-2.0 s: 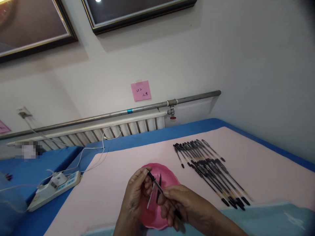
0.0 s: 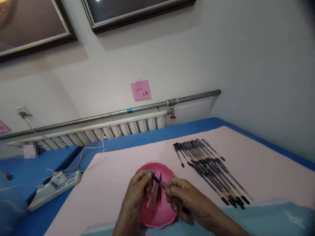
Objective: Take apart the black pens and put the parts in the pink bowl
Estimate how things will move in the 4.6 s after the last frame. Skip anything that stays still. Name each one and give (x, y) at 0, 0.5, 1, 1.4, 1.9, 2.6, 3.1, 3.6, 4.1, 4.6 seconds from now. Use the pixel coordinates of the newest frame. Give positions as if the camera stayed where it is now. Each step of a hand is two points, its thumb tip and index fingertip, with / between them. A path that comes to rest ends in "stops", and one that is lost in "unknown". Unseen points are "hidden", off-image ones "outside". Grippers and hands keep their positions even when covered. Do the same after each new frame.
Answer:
black pen with clear barrel: (170, 193) (173, 192) (173, 187) (170, 197) (170, 192) (174, 179) (173, 181) (173, 181) (173, 186) (164, 196)
thin ink refill: hidden (126, 172) (147, 181) hidden hidden hidden hidden hidden hidden hidden
left hand: (153, 171)/(154, 174) (115, 165)/(114, 168) (148, 169)/(149, 169) (158, 172)/(158, 177) (142, 172)/(140, 178) (166, 186)/(164, 199) (167, 182)/(169, 199) (165, 179)/(168, 197) (163, 187)/(160, 201) (158, 186)/(158, 193)
right hand: (168, 191)/(169, 195) (172, 185)/(173, 191) (168, 180)/(169, 187) (165, 189)/(168, 198) (168, 183)/(170, 190) (172, 173)/(174, 178) (174, 172)/(176, 176) (174, 173)/(175, 177) (172, 182)/(171, 181) (193, 177)/(190, 177)

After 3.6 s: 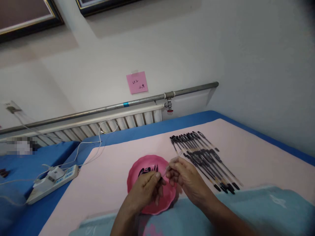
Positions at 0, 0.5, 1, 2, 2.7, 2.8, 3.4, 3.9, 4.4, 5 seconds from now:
black pen with clear barrel: (168, 170) (168, 175) (159, 185) (159, 185) (159, 185) (159, 185) hidden hidden hidden hidden
black pen with clear barrel: hidden hidden (204, 175) (181, 191) (174, 188) (174, 187) (168, 188) (169, 190) (162, 190) (161, 188)
left hand: (161, 170)/(164, 186) (159, 178)/(156, 190) (155, 176)/(155, 183) (158, 165)/(162, 169) (141, 167)/(139, 175) (144, 171)/(143, 172) (156, 166)/(160, 167) (151, 162)/(155, 162) (148, 161)/(146, 170) (147, 160)/(144, 170)
right hand: (169, 164)/(171, 167) (167, 172)/(167, 172) (188, 167)/(185, 167) (169, 176)/(168, 179) (167, 180)/(170, 184) (166, 179)/(170, 184) (162, 178)/(167, 185) (162, 180)/(167, 188) (159, 179)/(157, 191) (158, 177)/(157, 185)

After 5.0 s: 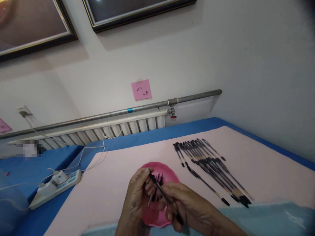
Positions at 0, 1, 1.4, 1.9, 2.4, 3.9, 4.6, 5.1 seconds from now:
black pen with clear barrel: (166, 198) (176, 190) (169, 194) (172, 181) (176, 172) (178, 172) (173, 182) (166, 213)
left hand: (151, 168)/(148, 178) (149, 170)/(145, 167) (159, 172)/(155, 181) (151, 170)/(149, 181) (173, 187)/(172, 194) (174, 183)/(177, 198) (157, 177)/(158, 180) (141, 165)/(142, 169)
right hand: (162, 186)/(161, 195) (170, 182)/(172, 189) (164, 189)/(166, 196) (169, 174)/(175, 181) (174, 168)/(179, 177) (176, 169)/(181, 178) (172, 180)/(178, 184) (170, 213)/(170, 215)

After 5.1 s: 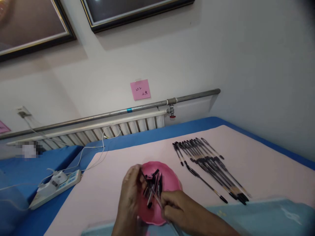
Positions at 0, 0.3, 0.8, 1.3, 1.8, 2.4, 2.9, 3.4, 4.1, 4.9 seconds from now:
black pen with clear barrel: (165, 211) (171, 197) (165, 193) (165, 193) hidden hidden hidden hidden hidden hidden
black pen with clear barrel: (207, 184) (207, 184) (206, 185) (203, 187) (193, 185) (179, 192) (179, 200) (173, 197) stops
thin ink refill: (149, 185) (132, 186) (146, 181) hidden hidden hidden hidden hidden hidden hidden
left hand: (140, 164)/(141, 168) (125, 163)/(126, 165) (144, 171)/(147, 171) (151, 183)/(153, 188) (155, 185)/(161, 185) (162, 172)/(166, 178) (147, 175)/(142, 181) (159, 171)/(164, 173) (156, 168)/(160, 171) (157, 170)/(160, 174)
right hand: (168, 211)/(169, 213) (171, 193)/(165, 188) (200, 181)/(193, 181) (203, 184)/(204, 190) (194, 186)/(195, 190) (182, 198)/(179, 200) (181, 202)/(179, 205) (177, 201)/(178, 206) (168, 199)/(172, 205) (167, 198)/(172, 203)

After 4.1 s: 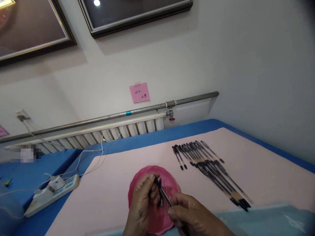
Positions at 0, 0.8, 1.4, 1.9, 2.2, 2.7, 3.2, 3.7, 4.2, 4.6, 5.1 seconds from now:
black pen with clear barrel: (171, 206) (172, 207) (179, 200) (175, 203) (170, 209) (173, 210) (182, 199) (179, 193) (183, 183) stops
left hand: (155, 173)/(160, 176) (156, 175)/(159, 179) (147, 175)/(143, 183) (164, 179)/(167, 184) (139, 168)/(140, 175) (158, 177)/(161, 182) (132, 169)/(133, 180) (163, 183)/(163, 192) (181, 202)/(178, 210) (174, 189)/(180, 207) (185, 201)/(175, 207)
right hand: (168, 206)/(172, 213) (167, 205)/(171, 210) (171, 193)/(178, 200) (168, 194)/(172, 212) (167, 205)/(170, 221) (168, 200)/(170, 220) (177, 189)/(180, 205) (175, 187)/(174, 199) (180, 182)/(184, 190) (184, 180)/(185, 188) (182, 180)/(185, 188)

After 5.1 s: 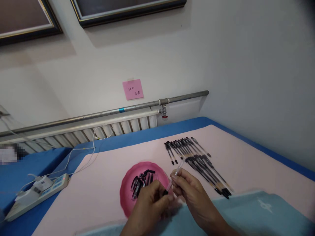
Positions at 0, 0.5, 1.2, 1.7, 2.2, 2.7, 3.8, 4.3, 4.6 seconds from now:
black pen with clear barrel: (174, 177) (173, 178) (165, 182) (160, 190) hidden hidden hidden hidden hidden
black pen with clear barrel: hidden hidden (202, 176) (202, 174) (198, 178) (175, 196) (169, 201) stops
left hand: (174, 193)/(165, 199) (171, 190)/(164, 203) (146, 185)/(149, 189) (149, 192)/(149, 187) (157, 187)/(157, 185) (155, 171)/(161, 174) (156, 173)/(161, 177) (155, 174)/(158, 175) (155, 174)/(158, 174)
right hand: (171, 173)/(174, 181) (169, 177)/(172, 184) (160, 182)/(170, 192) (208, 177)/(200, 177) (203, 179)/(202, 184) (182, 198)/(177, 199) (171, 201)/(172, 211) (168, 201)/(169, 215) (167, 202)/(169, 213)

